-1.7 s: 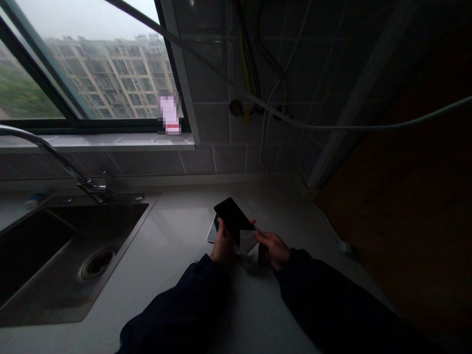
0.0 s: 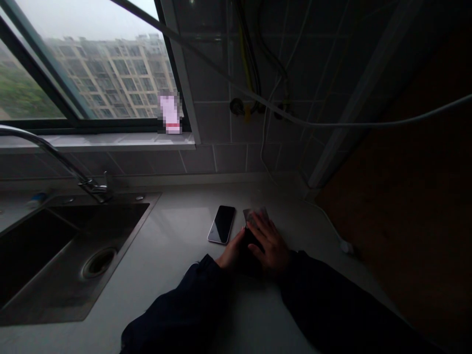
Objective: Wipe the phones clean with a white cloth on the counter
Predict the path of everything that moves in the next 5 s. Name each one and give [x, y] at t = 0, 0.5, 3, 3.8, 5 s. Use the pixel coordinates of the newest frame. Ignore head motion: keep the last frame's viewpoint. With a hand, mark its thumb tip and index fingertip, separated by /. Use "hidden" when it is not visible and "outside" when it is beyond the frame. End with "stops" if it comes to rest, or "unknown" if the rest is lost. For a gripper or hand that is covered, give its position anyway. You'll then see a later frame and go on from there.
larger black smartphone: [251, 242] [247, 247] [244, 232] [249, 233] [257, 232]
white cloth: [255, 218] [252, 225] [248, 238] [270, 240] hidden
left hand: [247, 226]/[259, 223] [236, 220]/[259, 226] [235, 218]/[249, 225] [246, 223]/[248, 220] [231, 230]/[231, 213]
right hand: [249, 246]/[247, 222] [246, 256]/[243, 226] [253, 241]/[248, 237] [267, 225]/[268, 228] [262, 227]/[263, 235]

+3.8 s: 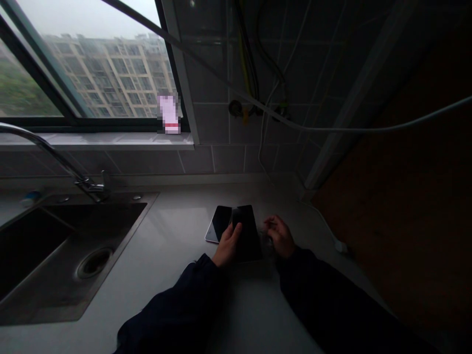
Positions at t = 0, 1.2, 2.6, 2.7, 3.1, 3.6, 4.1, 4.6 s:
silver-edged black smartphone: [219, 223] [223, 217] [228, 221] [228, 221] [228, 220] [231, 219] [250, 230] [246, 237]
white cloth: [267, 239] hidden hidden hidden hidden hidden [262, 248] [262, 248]
left hand: [243, 223]/[246, 220] [228, 229]/[228, 213] [228, 232]/[224, 205] [228, 232]/[224, 205] [229, 231]/[225, 205] [235, 228]/[225, 204] [241, 224]/[230, 208] [234, 221]/[250, 220]
right hand: [264, 225]/[265, 228] [259, 227]/[260, 235] [251, 243]/[253, 226] [250, 243]/[252, 225] [250, 240]/[249, 229] [250, 237]/[248, 229] [257, 223]/[252, 233] [254, 227]/[249, 236]

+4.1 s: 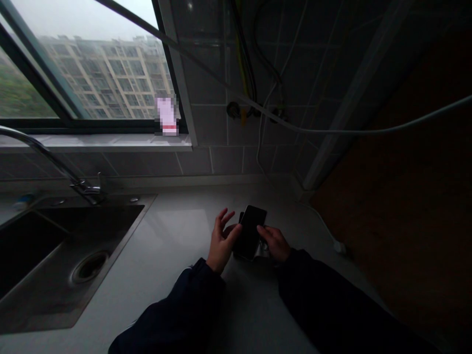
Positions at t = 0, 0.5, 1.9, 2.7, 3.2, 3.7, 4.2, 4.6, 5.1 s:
silver-edged black smartphone: [249, 232] [245, 238] [242, 243] [242, 238] [238, 235] [242, 248] [242, 253] [243, 256] [240, 240]
white cloth: [261, 250] [261, 250] [260, 234] [261, 232] [268, 221] [243, 229] [250, 225] [239, 242] [240, 251]
left hand: [240, 225]/[229, 210] [232, 222]/[249, 221] [236, 226]/[251, 235] [240, 232]/[252, 235] [233, 223]/[250, 224] [235, 223]/[253, 228] unknown
right hand: [256, 225]/[251, 235] [253, 228]/[248, 237] [263, 221]/[261, 219] [261, 220]/[258, 220] [273, 214]/[270, 215] [249, 244]/[244, 231] [245, 250]/[243, 221] [236, 277]/[230, 239] [241, 281]/[231, 262]

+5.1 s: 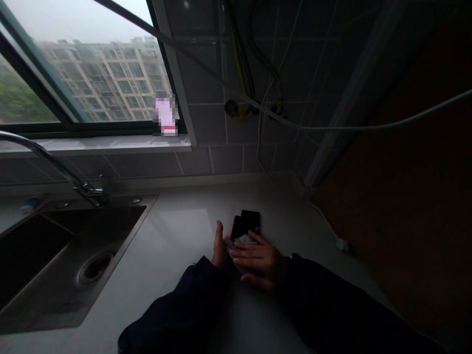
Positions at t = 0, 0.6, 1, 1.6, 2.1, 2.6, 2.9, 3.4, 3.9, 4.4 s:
silver-edged black smartphone: [241, 239] [245, 243] [245, 243] [243, 249] [243, 249] [245, 246] [245, 248] [243, 249] [245, 246] [245, 243]
white cloth: [241, 250] [251, 226] [251, 227] [243, 249] [249, 235] [250, 228] [249, 230] [248, 235] [250, 230] [252, 226]
right hand: [243, 281]/[232, 261] [252, 240]/[245, 221] [251, 240]/[244, 224] [249, 281]/[230, 257] [251, 247]/[240, 234] [251, 241]/[243, 225] [250, 247]/[241, 230] [250, 252]/[239, 237] [254, 242]/[242, 231] [253, 237]/[246, 224]

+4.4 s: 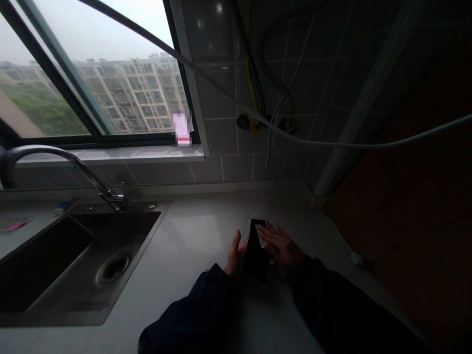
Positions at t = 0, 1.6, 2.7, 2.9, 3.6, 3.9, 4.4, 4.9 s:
white cloth: [262, 235] [254, 261] [253, 258] [261, 243] [261, 243] [257, 247] [261, 234] [253, 247]
left hand: [241, 229]/[264, 227] [234, 229]/[260, 229] [238, 228]/[256, 228] [243, 231]/[261, 229] [239, 229]/[256, 225] stops
right hand: [264, 247]/[255, 232] [256, 294]/[242, 265] [259, 283]/[245, 265] [264, 254]/[253, 246] [268, 252]/[255, 247] [269, 263]/[259, 263] [261, 250]/[255, 234] [257, 269]/[245, 254]

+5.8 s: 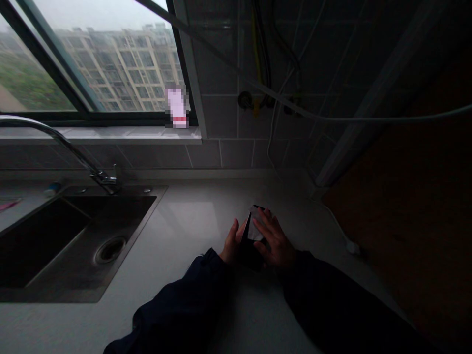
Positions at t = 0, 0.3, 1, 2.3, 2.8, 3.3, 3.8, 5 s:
white cloth: [255, 224] [255, 224] [253, 228] [251, 230] [249, 239] [250, 239] [252, 237] [251, 247]
right hand: [255, 244]/[254, 219] [257, 240]/[254, 218] [256, 242]/[252, 220] [256, 248]/[248, 225] [253, 254]/[243, 235] [258, 254]/[243, 235] [259, 258]/[246, 233] [267, 277]/[245, 248]

